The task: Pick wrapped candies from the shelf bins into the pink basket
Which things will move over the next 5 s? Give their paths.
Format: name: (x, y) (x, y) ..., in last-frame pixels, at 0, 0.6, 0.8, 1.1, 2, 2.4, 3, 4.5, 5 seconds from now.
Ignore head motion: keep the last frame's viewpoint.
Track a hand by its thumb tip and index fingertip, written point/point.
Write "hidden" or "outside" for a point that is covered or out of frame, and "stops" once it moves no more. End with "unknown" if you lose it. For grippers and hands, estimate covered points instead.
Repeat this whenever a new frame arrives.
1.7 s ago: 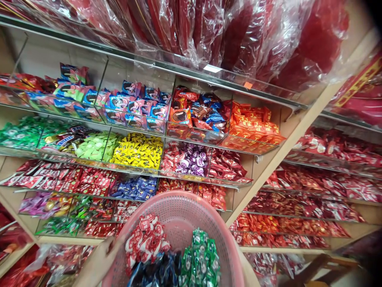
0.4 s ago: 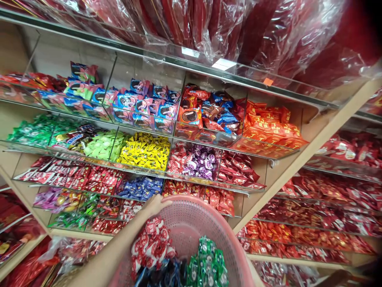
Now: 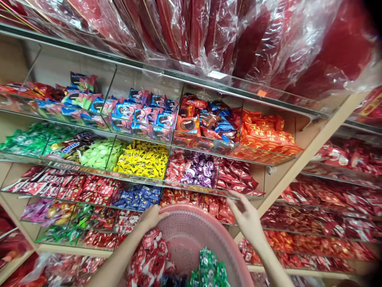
pink plastic basket: (184, 255) (184, 257) (185, 260) (185, 266) (183, 273) (184, 255) (183, 233) (182, 265) (185, 262)
purple wrapped candy: hidden hidden hidden (204, 170) (176, 240) (174, 242) (173, 242) hidden hidden
right hand: (231, 201)/(230, 193) (199, 173)/(205, 164) (201, 174)/(205, 164) (202, 172)/(206, 164) (172, 253)/(173, 235) (173, 250)/(174, 235) (184, 215)/(182, 210) (175, 240)/(173, 230) (194, 194)/(191, 187)

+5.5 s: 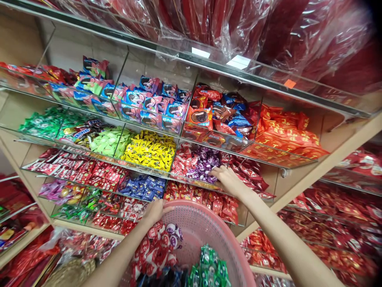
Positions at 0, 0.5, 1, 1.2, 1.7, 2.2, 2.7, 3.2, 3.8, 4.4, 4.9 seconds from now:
pink plastic basket: (186, 254) (186, 264) (185, 263) (186, 265) (186, 260) (187, 252) (187, 245) (187, 241) (188, 247) (184, 263) (184, 264)
small bunch of purple wrapped candies: (211, 175) (209, 178) (179, 233) (184, 243) (182, 248) (182, 257) (182, 257) (182, 257) (182, 256) (182, 256) hidden
small bunch of purple wrapped candies: hidden hidden hidden hidden hidden hidden hidden (199, 156) (201, 156) (176, 227) (177, 236)
right hand: (217, 180)/(209, 176) (209, 186)/(206, 176) (180, 238)/(180, 230) (187, 249)/(186, 239) (182, 261)/(182, 247) (204, 176)/(204, 175) (201, 159)/(196, 145) (200, 159)/(195, 146) (202, 159)/(198, 146) (176, 239)/(171, 221) (176, 248)/(176, 229)

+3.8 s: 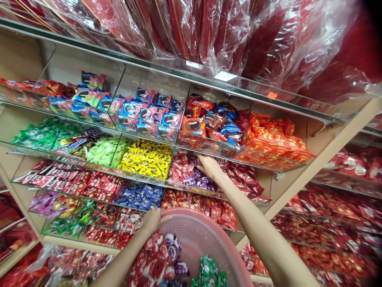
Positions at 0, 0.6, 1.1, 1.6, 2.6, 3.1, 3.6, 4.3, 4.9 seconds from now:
pink plastic basket: (187, 257) (183, 276) (183, 277) (183, 278) (183, 279) (183, 277) (183, 280) (183, 271) (185, 261)
small bunch of purple wrapped candies: (198, 163) (175, 236) (176, 246) (175, 257) (182, 252) (177, 241) (177, 253) (175, 247) hidden
right hand: (198, 165)/(194, 153) (175, 250)/(169, 230) (175, 260)/(174, 239) (170, 282)/(177, 248) (182, 259)/(184, 257) (174, 241)/(178, 242) (175, 259)/(182, 252) (177, 255)/(180, 242) (189, 166)/(193, 163)

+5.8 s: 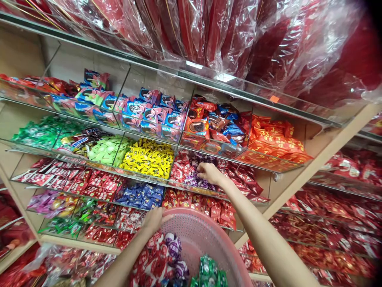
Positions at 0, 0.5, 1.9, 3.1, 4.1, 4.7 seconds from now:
pink plastic basket: (186, 257) (186, 260) (186, 260) (186, 259) (183, 274) (184, 276)
handful of purple wrapped candies: (198, 171) (203, 172) (206, 165) (202, 169) (175, 232) (175, 234)
right hand: (199, 174)/(198, 172) (203, 179)/(201, 172) (200, 176)/(203, 165) (199, 171)/(203, 165) (171, 238)/(176, 232) (171, 228)/(171, 230)

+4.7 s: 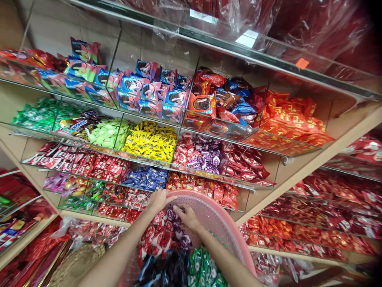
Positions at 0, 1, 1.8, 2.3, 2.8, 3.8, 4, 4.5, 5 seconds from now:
pink plastic basket: (187, 247) (187, 248) (187, 242) (189, 234) (189, 231) (189, 233) (189, 234) (189, 236) (188, 248)
small bunch of purple wrapped candies: hidden hidden hidden (196, 163) (193, 161) (193, 161) (195, 159) (196, 156) (186, 187)
right hand: (175, 207)/(175, 209) (183, 209)/(184, 214) (183, 212)/(183, 215) (200, 169)/(196, 167) (198, 169)/(188, 160) (192, 169)/(192, 157) (192, 168)/(192, 157) (196, 163)/(194, 154) (184, 193)/(183, 184)

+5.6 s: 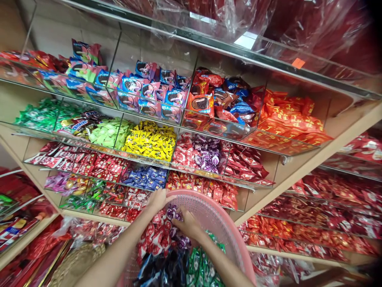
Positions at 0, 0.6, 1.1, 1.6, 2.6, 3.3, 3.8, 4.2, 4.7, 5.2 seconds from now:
pink plastic basket: (187, 246) (187, 246) (187, 246) (186, 241) (187, 238) (187, 237) (186, 241) (186, 245) (186, 243) (187, 240)
purple and white wrapped candy: hidden hidden hidden hidden hidden (198, 157) (198, 149) (187, 195) (182, 210) (183, 213)
right hand: (175, 219)/(177, 214) (183, 218)/(188, 220) (180, 220)/(187, 225) (189, 201)/(196, 206) (196, 161)/(200, 156) (196, 160)/(201, 156) (197, 152)/(202, 149) (187, 198)/(189, 197) (183, 214)/(185, 209) (184, 217)/(186, 210)

